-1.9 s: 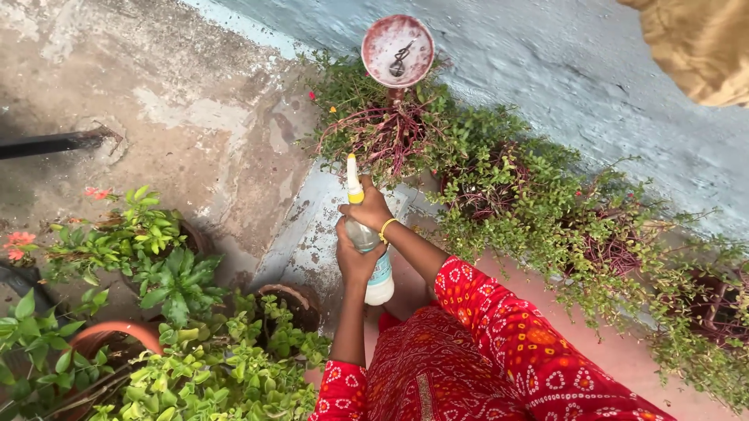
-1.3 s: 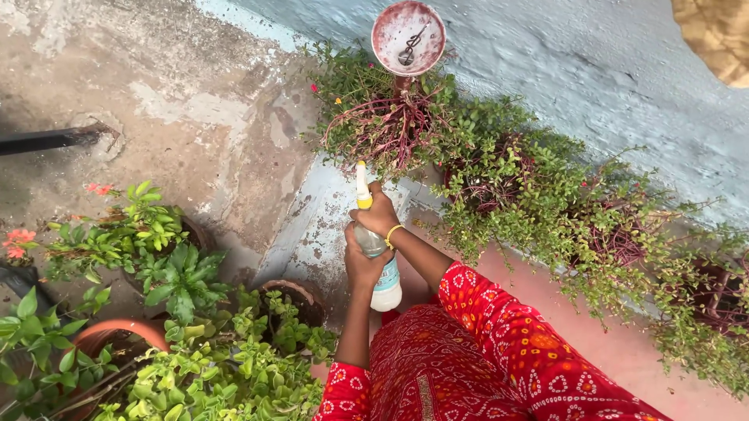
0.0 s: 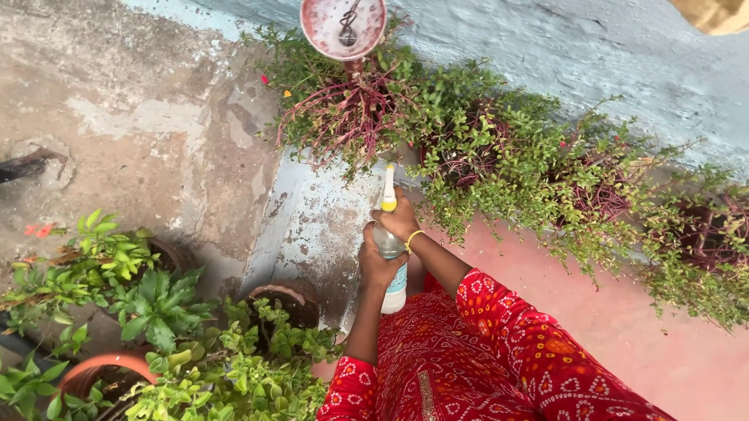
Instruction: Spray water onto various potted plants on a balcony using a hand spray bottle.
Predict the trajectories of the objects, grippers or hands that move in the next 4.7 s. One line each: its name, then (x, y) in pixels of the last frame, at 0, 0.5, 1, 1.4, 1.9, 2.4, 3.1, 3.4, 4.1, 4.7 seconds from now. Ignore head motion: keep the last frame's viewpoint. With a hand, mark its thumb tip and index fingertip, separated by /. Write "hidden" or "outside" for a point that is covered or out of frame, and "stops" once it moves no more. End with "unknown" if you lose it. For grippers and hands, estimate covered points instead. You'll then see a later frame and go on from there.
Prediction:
clear spray bottle with blue label and white-yellow nozzle: (391, 244) (414, 226) (445, 200) (497, 160) (504, 120) (488, 83) (489, 96) (485, 120) (436, 177) (334, 235)
left hand: (408, 254)/(376, 223) (432, 236)/(399, 203) (463, 211)/(419, 179) (518, 162)/(465, 138) (525, 110)/(471, 105) (510, 68)/(451, 71) (507, 80)/(455, 78) (502, 111)/(454, 99) (455, 187)/(410, 153) (351, 245)/(312, 215)
right hand: (373, 212)/(385, 197) (395, 193)/(408, 176) (422, 169)/(428, 143) (460, 132)/(453, 110) (455, 102)/(449, 83) (440, 70)/(436, 54) (440, 78)/(437, 61) (443, 95)/(442, 82) (414, 137)/(422, 119) (311, 196)/(319, 180)

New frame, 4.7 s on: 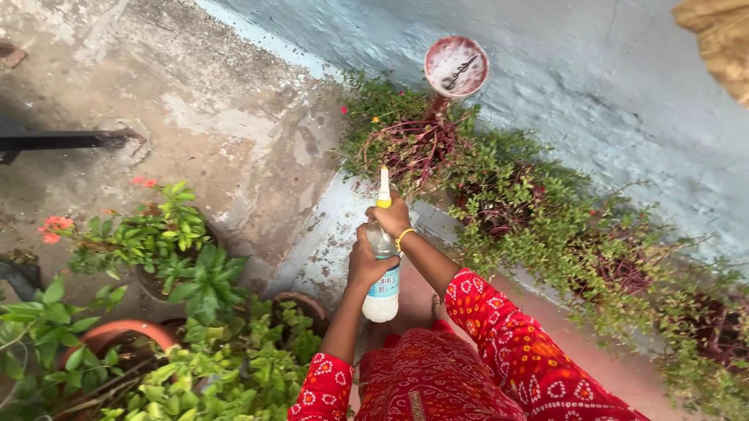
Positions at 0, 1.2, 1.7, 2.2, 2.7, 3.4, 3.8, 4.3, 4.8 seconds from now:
clear spray bottle with blue label and white-yellow nozzle: (382, 249) (329, 192) (338, 176) (352, 156) (357, 171) (363, 218) (381, 241) (412, 259) (461, 250)
left hand: (397, 260)/(367, 227) (339, 199)/(322, 166) (352, 180)/(335, 147) (362, 165)/(349, 130) (370, 175)/(355, 141) (378, 222)/(350, 193) (396, 249)/(369, 215) (428, 271)/(405, 235) (478, 262)/(455, 226)
right hand: (368, 210)/(377, 198) (322, 148)/(334, 142) (334, 132)/(342, 134) (355, 113)/(363, 110) (357, 129)/(359, 133) (345, 180)/(354, 170) (367, 202)/(376, 189) (401, 221)/(414, 207) (452, 211)/(462, 198)

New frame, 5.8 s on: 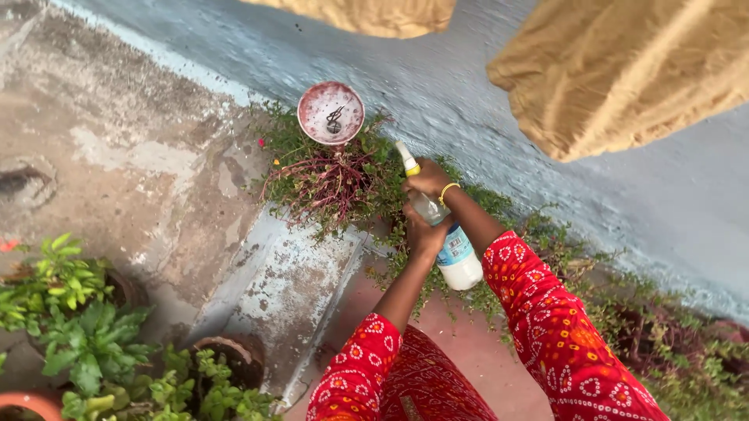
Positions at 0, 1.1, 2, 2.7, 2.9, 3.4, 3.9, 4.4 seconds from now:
clear spray bottle with blue label and white-yellow nozzle: (438, 218) (382, 248) (280, 410) outside outside outside outside outside
left hand: (455, 214)/(413, 197) (404, 263)/(359, 239) (308, 401)/(251, 406) outside outside outside outside outside
right hand: (404, 188)/(409, 175) (361, 226)/(365, 220) outside/(225, 386) outside outside outside outside outside

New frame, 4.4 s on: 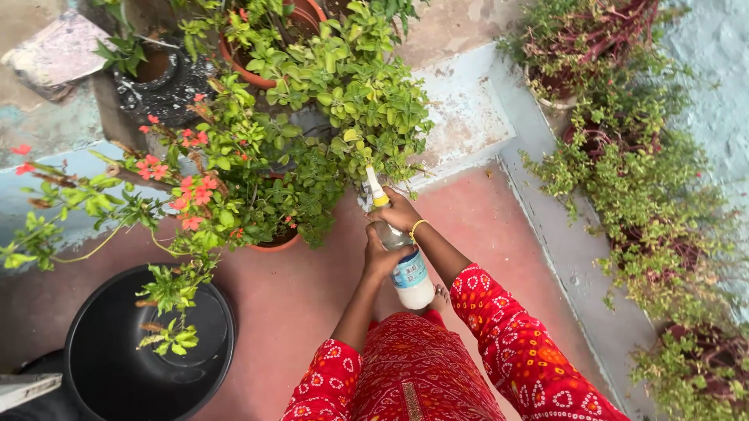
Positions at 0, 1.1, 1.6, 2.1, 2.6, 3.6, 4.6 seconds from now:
clear spray bottle with blue label and white-yellow nozzle: (397, 242) (448, 244) (465, 226) (483, 191) (490, 174) (471, 94) (481, 139)
left hand: (413, 248)/(381, 222) (465, 249)/(431, 229) (482, 229)/(446, 210) (500, 194)/(463, 183) (505, 172)/(465, 161) (493, 93)/(447, 91) (500, 137)/(457, 135)
right hand: (368, 215)/(369, 195) (421, 215)/(425, 202) (438, 200)/(438, 185) (455, 172)/(451, 152) (460, 155)/(451, 137) (442, 85)/(430, 68) (450, 129)/(441, 110)

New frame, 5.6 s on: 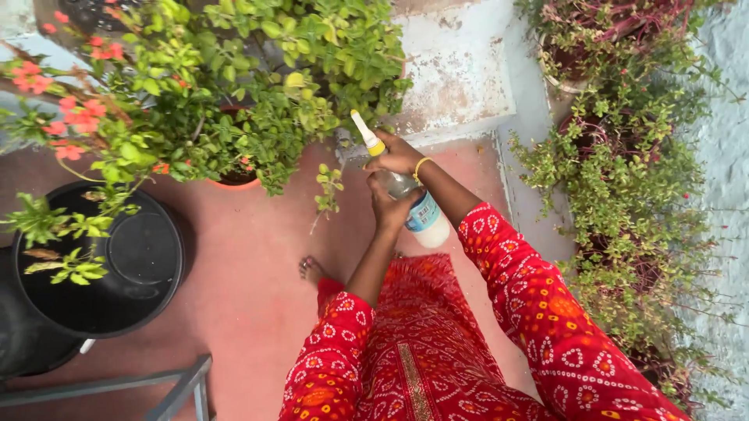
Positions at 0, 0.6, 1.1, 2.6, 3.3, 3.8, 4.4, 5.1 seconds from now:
clear spray bottle with blue label and white-yellow nozzle: (405, 186) (320, 194) (276, 161) (311, 106) (261, 164) (215, 206) (212, 262) (187, 282)
left hand: (420, 189)/(381, 173) (334, 205)/(302, 173) (287, 175)/(267, 138) (321, 124)/(299, 78) (275, 174)/(242, 141) (227, 214)/(194, 183) (221, 277)/(201, 239) (194, 289)/(176, 259)
right hand: (366, 168)/(367, 139) (291, 162)/(302, 137) (251, 122)/(274, 91) (294, 58)/(313, 41) (227, 135)/(243, 98) (179, 179)/(194, 146) (190, 231)/(208, 212) (159, 253)/(175, 232)

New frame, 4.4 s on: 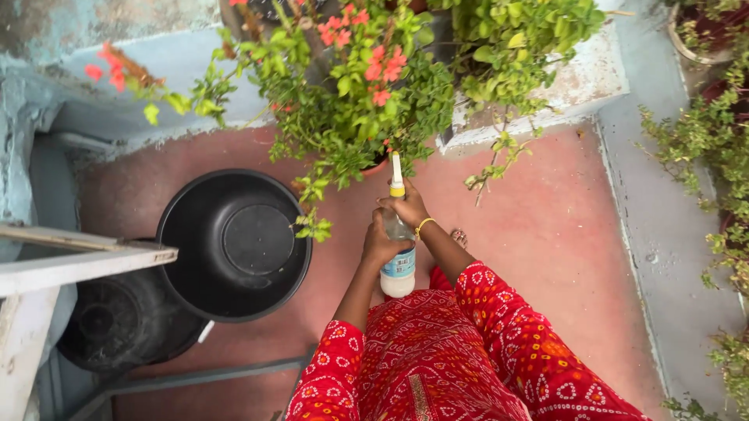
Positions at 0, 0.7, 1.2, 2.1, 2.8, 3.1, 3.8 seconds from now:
clear spray bottle with blue label and white-yellow nozzle: (398, 230) (367, 253) (354, 247) (350, 231) (400, 224) (423, 208) (448, 156)
left hand: (412, 244)/(384, 208) (380, 258)/(351, 232) (364, 252)/(347, 227) (362, 234)/(334, 204) (413, 229)/(382, 204) (439, 208)/(405, 192) (466, 155)/(422, 142)
right hand: (379, 200)/(388, 183) (340, 224)/(348, 205) (321, 223)/(334, 192) (322, 211)/(321, 181) (376, 196)/(380, 177) (392, 188)/(395, 164) (414, 140)/(408, 112)

